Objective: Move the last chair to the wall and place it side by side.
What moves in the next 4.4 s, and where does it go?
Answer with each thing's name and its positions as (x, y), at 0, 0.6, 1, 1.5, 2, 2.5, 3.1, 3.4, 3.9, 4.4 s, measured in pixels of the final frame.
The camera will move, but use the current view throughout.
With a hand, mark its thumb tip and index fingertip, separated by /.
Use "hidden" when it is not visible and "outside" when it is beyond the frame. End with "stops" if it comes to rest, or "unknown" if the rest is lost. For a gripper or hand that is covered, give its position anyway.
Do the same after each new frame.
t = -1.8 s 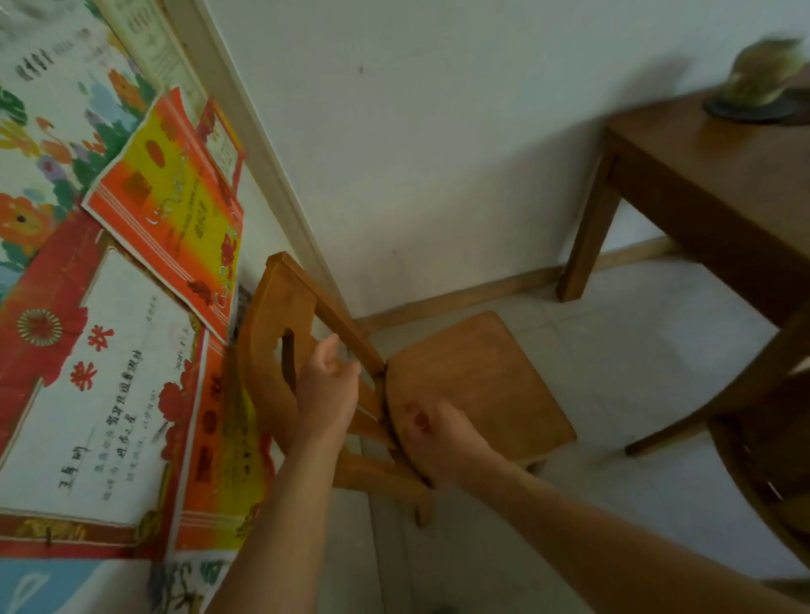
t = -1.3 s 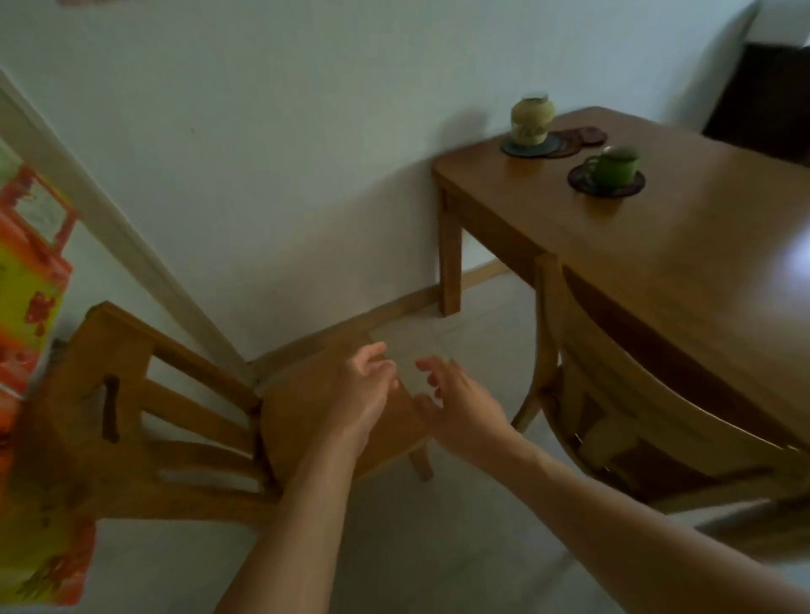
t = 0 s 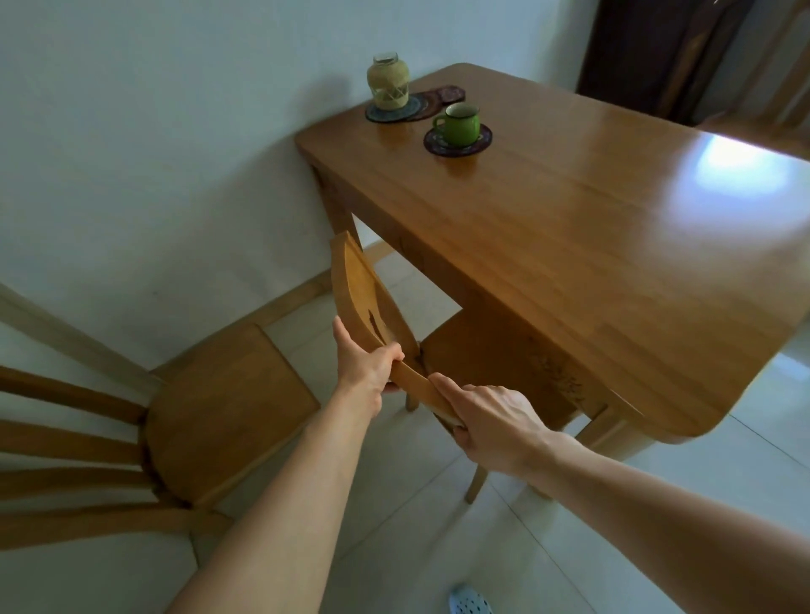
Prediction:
wooden slat-back chair: (437, 354) (385, 406) (346, 444) (327, 509) (298, 583) outside outside outside outside outside
left hand: (400, 353)/(338, 318) (286, 453)/(221, 411) (204, 545)/(132, 496) outside outside outside outside outside outside outside
right hand: (455, 411)/(431, 372) (346, 531)/(319, 480) outside/(228, 588) outside outside outside unknown

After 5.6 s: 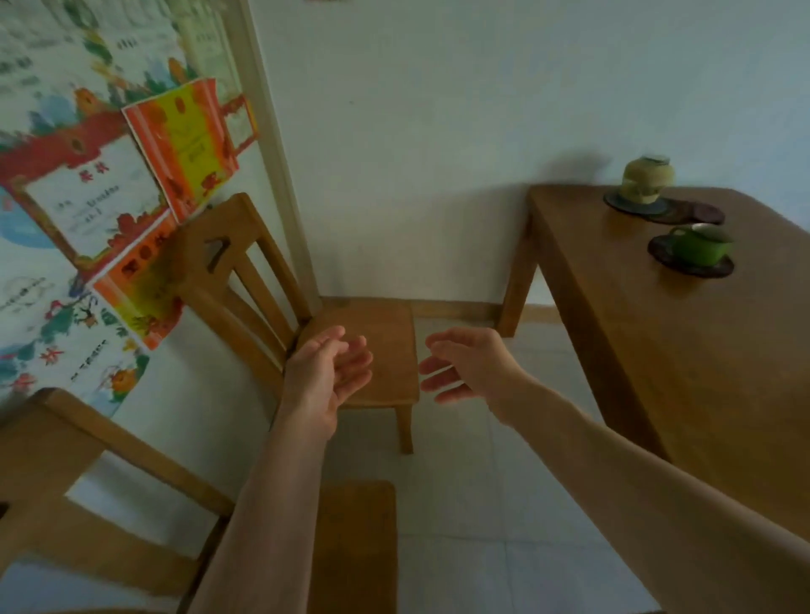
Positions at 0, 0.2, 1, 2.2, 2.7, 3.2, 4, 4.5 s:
wooden slat-back chair: (301, 332) (301, 332) (301, 332) (284, 314) (278, 309) (272, 313) (248, 350) (240, 341)
left hand: (341, 347)/(344, 329) (317, 331)/(319, 317) (203, 275)/(187, 276) (199, 274)/(173, 270) (193, 281)/(184, 285) (180, 288)/(173, 292) (114, 355)/(104, 370) (109, 355)/(71, 374)
right hand: (437, 347)/(427, 347) (394, 317)/(386, 319) (259, 251)/(253, 248) (208, 244)/(174, 216) (186, 225)/(180, 226) (178, 245)/(167, 240) (135, 283)/(125, 262) (159, 290)/(123, 271)

